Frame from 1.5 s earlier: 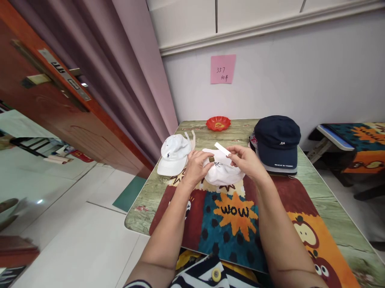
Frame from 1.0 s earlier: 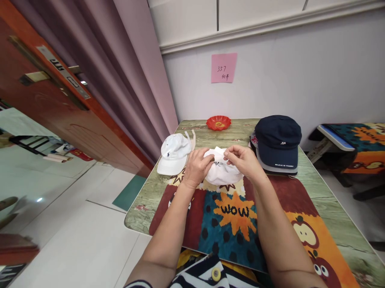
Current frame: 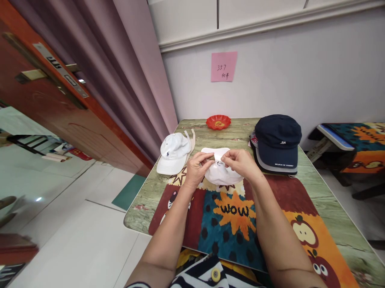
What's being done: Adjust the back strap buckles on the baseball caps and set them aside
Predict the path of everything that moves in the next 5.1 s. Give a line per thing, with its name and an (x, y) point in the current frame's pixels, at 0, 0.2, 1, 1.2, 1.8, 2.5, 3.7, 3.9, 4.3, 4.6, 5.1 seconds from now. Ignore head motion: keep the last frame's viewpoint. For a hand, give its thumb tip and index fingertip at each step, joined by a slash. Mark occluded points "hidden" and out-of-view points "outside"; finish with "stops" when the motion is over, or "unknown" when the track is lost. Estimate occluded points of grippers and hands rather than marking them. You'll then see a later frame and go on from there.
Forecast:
left hand: (214, 161)/(215, 155) (214, 161)/(215, 156) (213, 163)/(215, 159) (214, 162)/(216, 158) (216, 160)/(211, 160) (218, 161)/(215, 161) stops

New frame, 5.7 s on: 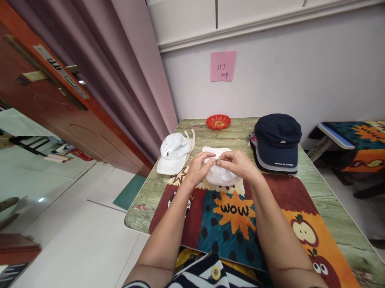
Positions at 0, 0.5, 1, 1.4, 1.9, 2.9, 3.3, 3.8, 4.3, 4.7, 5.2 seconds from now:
white CK baseball cap: (220, 169) (220, 169) (220, 168) (225, 175) (215, 175) (216, 160) (216, 157) (199, 152) (210, 134) (295, 108) (279, 135)
left hand: (215, 160)/(218, 158) (214, 162)/(217, 158) (208, 164)/(209, 161) (203, 159)/(202, 159) (189, 149)/(208, 145) (188, 149)/(203, 145) (181, 149)/(203, 144) (172, 146)/(189, 138) (191, 146)/(206, 143) (214, 165)/(217, 167) (212, 167)/(216, 167)
right hand: (218, 162)/(219, 166) (218, 163)/(218, 166) (239, 175)/(233, 162) (247, 164)/(245, 163) (230, 144)/(225, 143) (238, 143)/(223, 142) (231, 142)/(217, 144) (229, 141)/(213, 153) (236, 142)/(235, 136) (296, 144)/(299, 142) (293, 155)/(295, 149)

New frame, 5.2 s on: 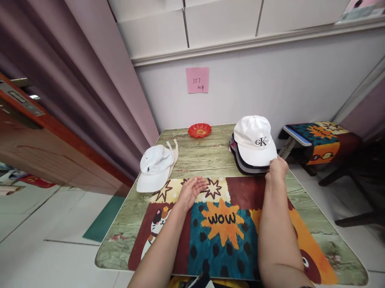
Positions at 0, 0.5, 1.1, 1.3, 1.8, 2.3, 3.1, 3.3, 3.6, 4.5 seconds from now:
white Polo baseball cap: (155, 166) (155, 166) (155, 166) (155, 166) (151, 169) (147, 164) (198, 176) (202, 176) (194, 182) (200, 162)
left hand: (198, 178)/(201, 178) (198, 178)/(201, 178) (198, 179)/(198, 181) (173, 168)/(171, 169) (149, 165)/(148, 165) (144, 152)/(144, 153) (184, 159)/(184, 163) (184, 164)/(196, 168) (165, 166)/(196, 156) (183, 147)/(184, 142)
right hand: (268, 158)/(269, 152) (248, 155)/(267, 147) (212, 167)/(212, 162) (213, 170)/(212, 167) (212, 169)/(211, 166) (208, 168)/(208, 165) (231, 148)/(208, 143) (233, 148)/(210, 144) (232, 150)/(210, 147) (222, 152)/(222, 145)

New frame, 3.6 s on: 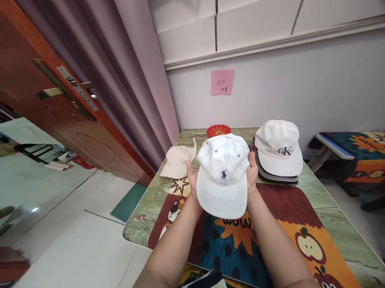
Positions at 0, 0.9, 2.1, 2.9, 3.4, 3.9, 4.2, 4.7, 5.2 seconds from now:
white Polo baseball cap: (223, 173) (226, 157) (222, 176) (227, 174) (227, 177) stops
left hand: (188, 160)/(215, 153) (205, 144)/(206, 139) (203, 170)/(206, 171) (214, 170)/(210, 166) (216, 168)/(217, 161) (216, 171)/(215, 165) (216, 170)/(214, 164) (218, 170)/(213, 164) (217, 168)/(211, 166)
right hand: (254, 151)/(231, 146) (243, 152)/(244, 146) (225, 167)/(228, 166) (235, 157)/(235, 156) (228, 165)/(226, 164) (234, 161)/(230, 163) (225, 165)/(226, 168) (227, 164)/(227, 168) (224, 166)/(225, 171)

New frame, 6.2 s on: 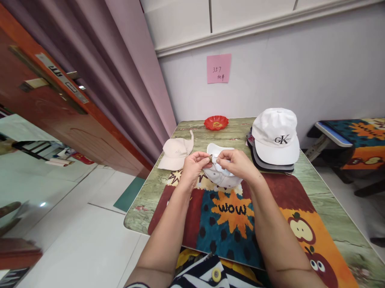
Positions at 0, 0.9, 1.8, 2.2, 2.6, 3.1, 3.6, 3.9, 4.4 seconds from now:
left hand: (214, 159)/(209, 158) (213, 158)/(208, 155) (213, 159)/(208, 157) (215, 160)/(210, 157) (218, 161)/(218, 154) (220, 167)/(218, 162) (220, 166)/(219, 163) stops

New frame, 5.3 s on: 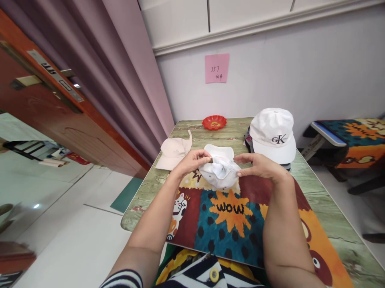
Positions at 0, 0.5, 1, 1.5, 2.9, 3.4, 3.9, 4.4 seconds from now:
white Polo baseball cap: (220, 167) (217, 164) (215, 174) (220, 173) (207, 163) (254, 130) (270, 134) (270, 134)
left hand: (212, 158)/(212, 161) (205, 169)/(206, 163) (182, 147)/(198, 144) (189, 149)/(197, 142) (174, 140)/(201, 132) (209, 160)/(220, 165) (220, 177)/(221, 176) (220, 179)/(222, 178)
right hand: (237, 175)/(232, 161) (232, 162)/(236, 166) (230, 141)/(225, 142) (251, 144)/(229, 141) (235, 157)/(216, 160) (269, 141)/(275, 131) (282, 155)/(286, 152) (288, 149)/(311, 147)

